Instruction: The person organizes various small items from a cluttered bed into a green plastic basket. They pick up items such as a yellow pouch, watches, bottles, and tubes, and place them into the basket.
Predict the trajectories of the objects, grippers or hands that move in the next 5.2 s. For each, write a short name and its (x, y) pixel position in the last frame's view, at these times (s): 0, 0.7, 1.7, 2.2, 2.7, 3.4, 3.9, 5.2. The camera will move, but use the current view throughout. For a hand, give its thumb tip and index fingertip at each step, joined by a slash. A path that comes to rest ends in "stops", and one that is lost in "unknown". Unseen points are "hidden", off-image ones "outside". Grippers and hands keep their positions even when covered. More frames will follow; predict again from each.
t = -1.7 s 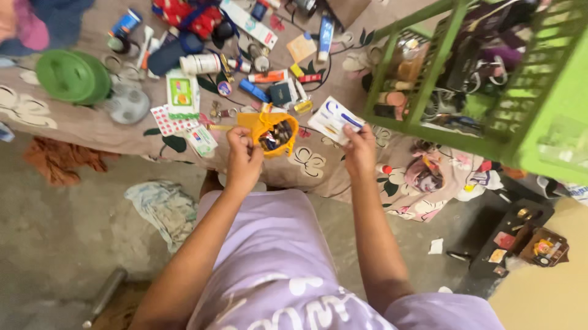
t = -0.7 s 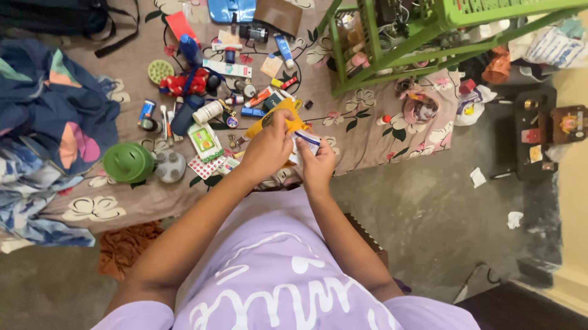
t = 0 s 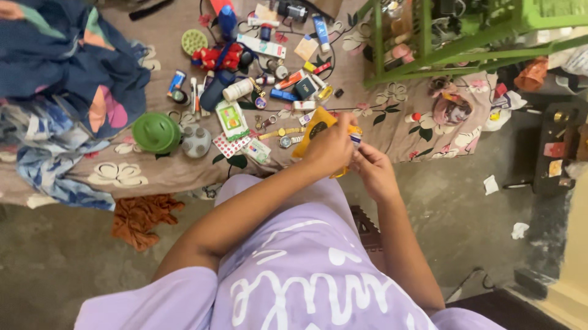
yellow drawstring pouch: (319, 132) (315, 128) (316, 114) (354, 114) (417, 74) (396, 76) (392, 113) (499, 10)
left hand: (350, 140)/(348, 122) (355, 146)/(358, 133) (350, 135)/(352, 118) (355, 95)/(362, 81) (395, 90)/(380, 103) (355, 79)/(342, 97) (395, 92)/(381, 95) (441, 63)/(437, 64)
right hand: (355, 152)/(348, 142) (347, 145)/(348, 142) (345, 138)/(343, 141) (377, 103)/(376, 100) (449, 61)/(443, 67) (463, 76)/(475, 84) (470, 115)/(461, 130) outside

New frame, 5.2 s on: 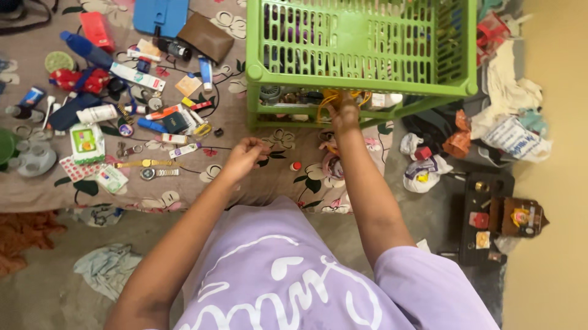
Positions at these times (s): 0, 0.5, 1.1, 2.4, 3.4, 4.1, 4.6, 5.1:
yellow drawstring pouch: (340, 97) (309, 95) hidden hidden hidden hidden hidden hidden
small dark teal box: (175, 122) (175, 122) (175, 122) (175, 122) (149, 125) (209, 162) (214, 167) (214, 167)
small yellow item in clear wrapper: (202, 129) (202, 129) (202, 129) (202, 129) (202, 129) (202, 129) (188, 138) (171, 147)
left hand: (260, 145)/(262, 144) (258, 143)/(261, 144) (259, 144)/(262, 144) (145, 205)/(146, 203) (106, 181)/(110, 182) (142, 146)/(144, 138) (125, 158)/(118, 147) (130, 138)/(129, 126)
right hand: (347, 86)/(340, 84) (336, 83)/(327, 78) (344, 78)/(356, 64) (315, 131)/(321, 122) (128, 130)/(135, 110) (175, 151)/(185, 137) (166, 134)/(158, 126) (140, 137)/(147, 124)

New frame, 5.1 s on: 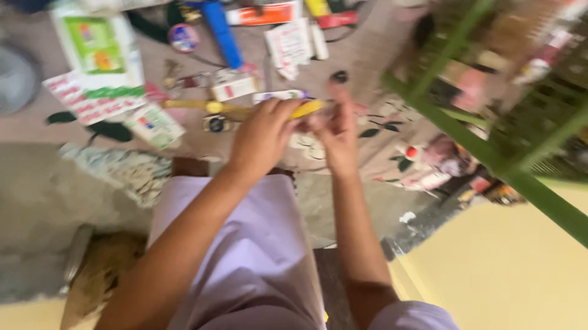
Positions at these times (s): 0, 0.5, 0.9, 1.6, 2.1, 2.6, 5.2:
small yellow item in clear wrapper: (308, 108) (344, 186) (374, 217) (532, 166) hidden hidden hidden
white pill bottle: outside outside outside outside outside outside (226, 63)
navy blue flat bottle with strap: (118, 12) (118, 12) (118, 12) (118, 12) (118, 12) (118, 12) outside
left hand: (298, 127)/(302, 101) (365, 210)/(367, 198) (413, 255)/(416, 245) (466, 281)/(470, 261) (461, 279)/(458, 260) (437, 270)/(431, 252) outside
right hand: (311, 122)/(327, 95) (368, 198)/(372, 186) (411, 240)/(411, 228) (568, 226)/(575, 226) (583, 156)/outside (582, 146)/outside (166, 44)/(178, 36)

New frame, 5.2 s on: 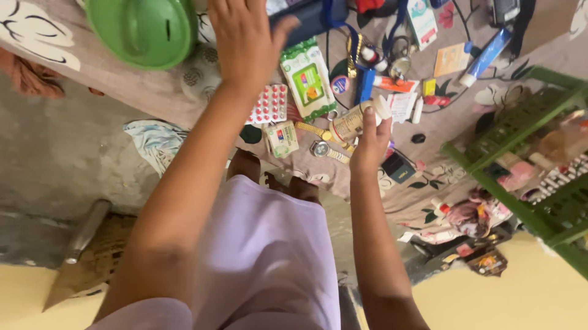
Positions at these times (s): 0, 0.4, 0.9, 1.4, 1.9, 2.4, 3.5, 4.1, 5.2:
white pill bottle: (360, 119) (351, 119) (312, 98) (301, 109) (346, 185) (464, 316) outside outside outside
dark bottle with black cap: (503, 11) hidden hidden hidden (517, 95) outside outside outside outside
navy blue flat bottle with strap: (308, 20) (338, 35) stops
left hand: (304, 39)/outside (348, 133)/(339, 99) (305, 87)/(304, 78) (300, 122)/(290, 96) (343, 189)/(336, 155) outside/(483, 296) outside outside outside
right hand: (371, 110)/(371, 103) (394, 117)/(376, 95) (408, 93)/(419, 85) unknown

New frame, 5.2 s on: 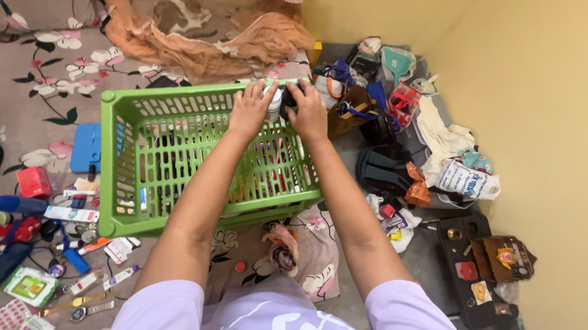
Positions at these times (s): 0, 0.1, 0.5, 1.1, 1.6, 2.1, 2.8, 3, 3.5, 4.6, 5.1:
tiny black clip: (161, 254) (161, 254) (161, 254) (161, 254) (161, 254) (161, 254) (161, 254) (149, 272) (104, 307) (93, 329) outside
left hand: (262, 110)/(275, 81) (259, 110)/(273, 80) (231, 132)/(228, 96) outside/(108, 325) outside outside outside outside outside outside outside
right hand: (290, 111)/(289, 84) (287, 109)/(292, 83) (306, 85)/(314, 76) (286, 236)/(296, 231) (226, 294)/(228, 288) outside/(195, 328) (130, 285)/(133, 274) (136, 276)/(134, 269) (85, 310)/(86, 308) (66, 321)/(69, 321) (61, 325)/(64, 324)

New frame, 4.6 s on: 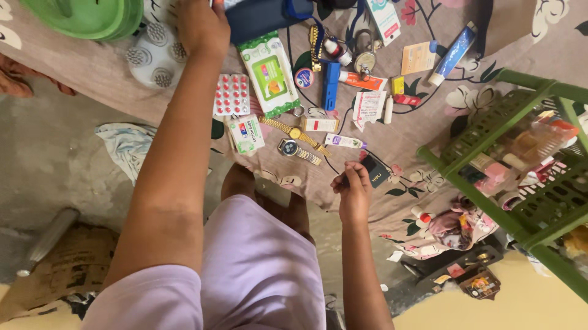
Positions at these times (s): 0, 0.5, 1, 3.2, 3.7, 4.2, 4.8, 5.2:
small round black jar: hidden hidden outside (457, 235) hidden hidden hidden hidden
left hand: (218, 4)/(208, 1) outside (231, 4)/outside (473, 266)/(497, 270) (449, 226)/(465, 222) (425, 189)/(433, 182) (416, 228)/(433, 218) (344, 277)/(349, 260)

